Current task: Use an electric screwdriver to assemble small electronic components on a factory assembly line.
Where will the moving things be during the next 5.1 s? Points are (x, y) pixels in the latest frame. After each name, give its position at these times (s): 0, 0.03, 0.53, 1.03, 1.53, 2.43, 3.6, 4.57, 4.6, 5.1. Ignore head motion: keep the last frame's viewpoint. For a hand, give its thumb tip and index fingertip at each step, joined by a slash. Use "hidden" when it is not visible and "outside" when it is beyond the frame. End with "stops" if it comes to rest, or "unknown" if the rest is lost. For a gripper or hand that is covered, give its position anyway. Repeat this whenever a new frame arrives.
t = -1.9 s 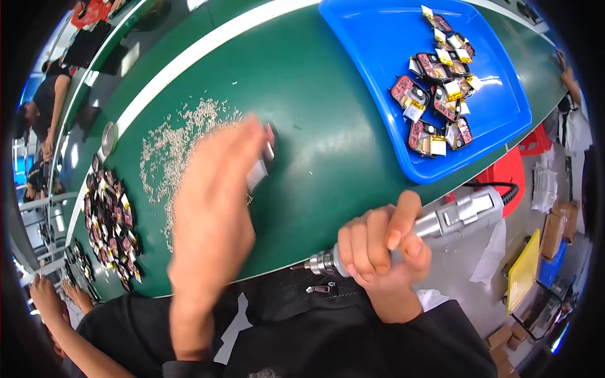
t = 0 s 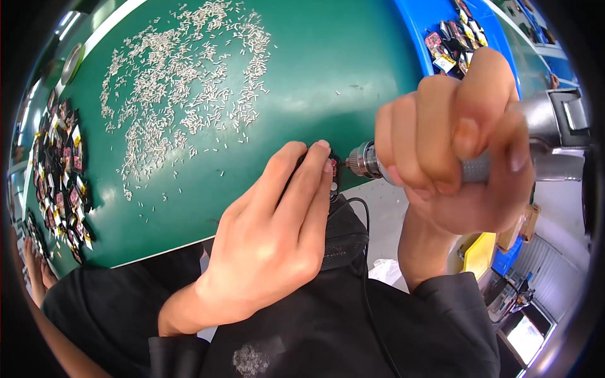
silver electric screwdriver: (482, 151) (481, 151) (484, 146) (421, 154) (421, 152) (424, 144) (460, 212) (450, 219) (453, 218) (454, 173)
small black module with red circuit board: (330, 176) (329, 174) (277, 170) hidden hidden hidden hidden hidden hidden hidden
left hand: (301, 198)/(319, 164) (300, 198)/(319, 164) (270, 209)/(276, 167) (101, 146)/(91, 129) (102, 120)/(99, 115) (121, 103)/(114, 95) (183, 228)/(210, 234) (247, 227)/(259, 238) (247, 224)/(255, 234) (286, 206)/(290, 195)
right hand: (535, 121)/(475, 147) (531, 131)/(472, 151) (556, 150)/(531, 93) (454, 128)/(425, 126) (442, 128)/(418, 136) (432, 121)/(418, 129) (552, 173)/(533, 184) (554, 190)/(534, 203) (554, 188)/(533, 201) (496, 144)/(485, 148)

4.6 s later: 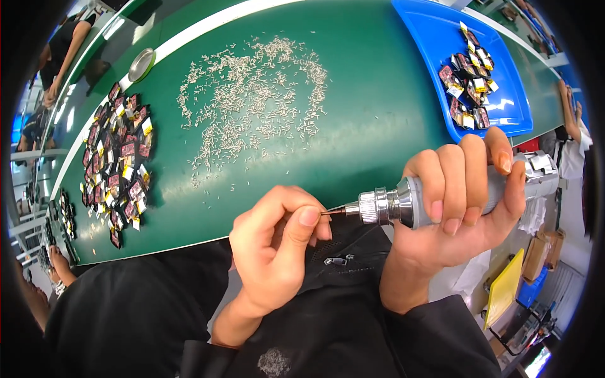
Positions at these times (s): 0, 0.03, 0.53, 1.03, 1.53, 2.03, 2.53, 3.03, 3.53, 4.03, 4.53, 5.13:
silver electric screwdriver: (454, 194) (456, 193) (463, 176) (432, 159) (418, 156) (455, 219) (441, 203) (440, 196) (479, 185) (468, 153) (458, 140) (472, 152)
small black module with red circuit board: hidden hidden outside outside (279, 29) (406, 188) (400, 159) (401, 155) (388, 159) (383, 157) (377, 157) (176, 148)
left hand: (317, 206)/(321, 221) (317, 204)/(317, 218) (342, 199)/(345, 192) (234, 1)/outside (223, 14)/(229, 3) (366, 187)/(382, 153) (352, 180)/(370, 151) (357, 188)/(366, 161) (346, 205)/(366, 169) (350, 199)/(362, 172) (353, 199)/(366, 172) (214, 183)/(204, 142)
right hand: (527, 164)/(508, 172) (527, 163)/(507, 170) (494, 152)/(483, 155) (451, 138)/(438, 146) (451, 134)/(437, 137) (474, 194)/(464, 203) (435, 188)/(422, 193) (419, 190)/(409, 192) (527, 175)/(502, 178) (527, 130)/(498, 125) (503, 112)/(479, 132) (508, 131)/(496, 133)

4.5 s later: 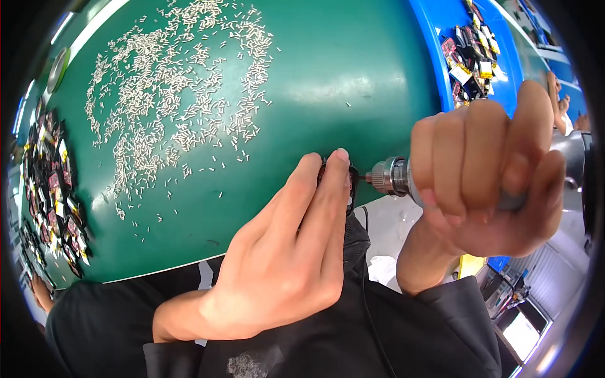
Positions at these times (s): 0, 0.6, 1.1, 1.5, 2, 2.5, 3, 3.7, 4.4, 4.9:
silver electric screwdriver: (487, 175) (483, 166) (419, 173) (425, 171) (428, 182) (439, 267) (426, 267) (440, 229) (429, 163) (439, 163)
small black module with red circuit board: (348, 182) (52, 242) hidden hidden hidden hidden hidden hidden hidden hidden
tiny silver screw: hidden hidden hidden hidden hidden (244, 277) (242, 282) (281, 238) hidden hidden
left hand: (311, 210)/(327, 178) (131, 222)/(98, 183) (81, 132)/(75, 117) (88, 117)/(88, 111) (117, 193)/(116, 200) (238, 281)/(249, 273) (235, 290)/(254, 279) (271, 237)/(270, 235) outside outside
right hand: (566, 165)/(523, 175) (534, 151)/(518, 147) (449, 143)/(427, 154) (449, 144)/(426, 154) (458, 147)/(438, 162) (548, 230)/(525, 259) (541, 222)/(514, 255) (528, 199)/(505, 218) (452, 134)/(432, 146) (443, 137)/(426, 148)

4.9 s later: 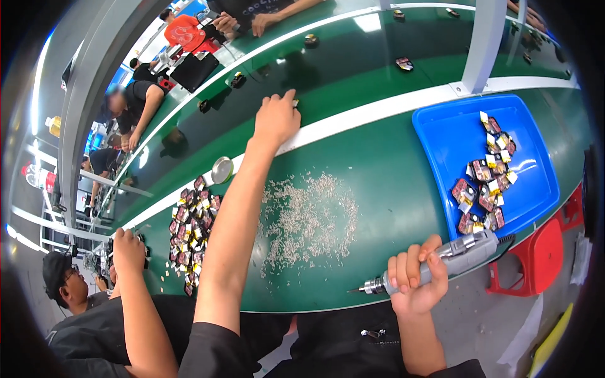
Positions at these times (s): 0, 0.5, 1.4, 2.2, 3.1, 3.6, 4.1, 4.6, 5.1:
silver electric screwdriver: (433, 266) (438, 289) (416, 298) (425, 271) (448, 276) (415, 279) (417, 280) (413, 283) (436, 290)
small black module with red circuit board: (293, 103) (341, 247) (373, 285) (383, 290) (237, 279) hidden hidden hidden hidden
left hand: (291, 110)/(289, 95) (329, 244)/(341, 216) (358, 291)/(364, 276) (360, 298)/(367, 281) (262, 276)/(255, 258) (248, 220)/(247, 213) (247, 215)/(245, 214) (292, 273)/(295, 269) (299, 281)/(298, 278)
right hand: (435, 250)/(425, 258) (449, 278)/(437, 283) (406, 291)/(399, 292) (465, 243)/(435, 259) (478, 265)/(468, 262) (426, 268)/(414, 272) (425, 267)/(414, 275) (431, 262)/(415, 272) (481, 275)/(470, 277)

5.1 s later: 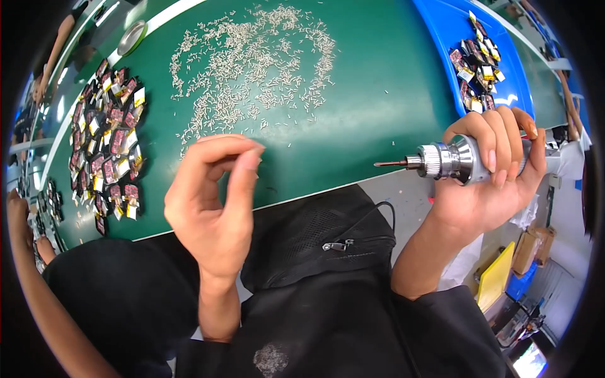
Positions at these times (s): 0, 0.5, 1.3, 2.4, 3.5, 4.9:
silver electric screwdriver: (482, 159) (509, 188) (506, 189) (472, 182) (467, 191) (462, 137)
tiny silver screw: hidden hidden hidden (346, 200) (331, 206) hidden
left hand: (253, 154)/(249, 150) (364, 173)/(380, 151) (332, 137)/(329, 141) (323, 188)/(310, 198) (325, 204)/(337, 200) outside
right hand: (545, 139)/(534, 140) (557, 182)/(550, 182) (545, 177)/(538, 176) (539, 155)/(530, 154) (544, 169)/(532, 167) (467, 119)/(455, 127)

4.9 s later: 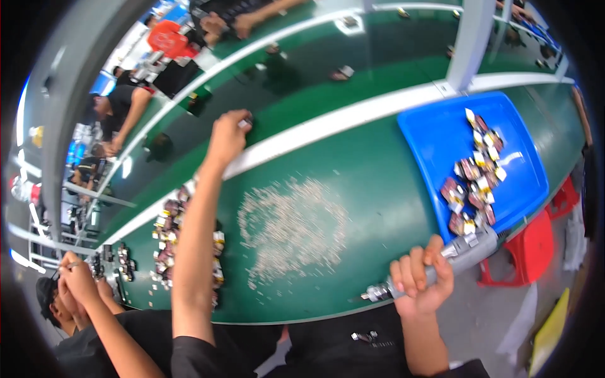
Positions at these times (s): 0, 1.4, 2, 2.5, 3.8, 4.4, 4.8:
silver electric screwdriver: (435, 267) (443, 299) (441, 265) (436, 264) (409, 268) (413, 272) (392, 310)
small black module with red circuit board: (245, 123) (388, 282) (388, 283) (389, 282) (216, 239) stops
left hand: (248, 128)/(249, 114) (366, 298)/(377, 277) (365, 298)/(375, 278) (367, 299)/(379, 279) (240, 254)/(237, 246) (241, 261)/(237, 260) (299, 316)/(303, 315)
right hand: (441, 251)/(430, 260) (456, 293)/(442, 301) (485, 242)/(456, 252) (472, 235)/(450, 251) (421, 250)/(411, 260) (424, 253)/(414, 263) (438, 282)/(417, 294)

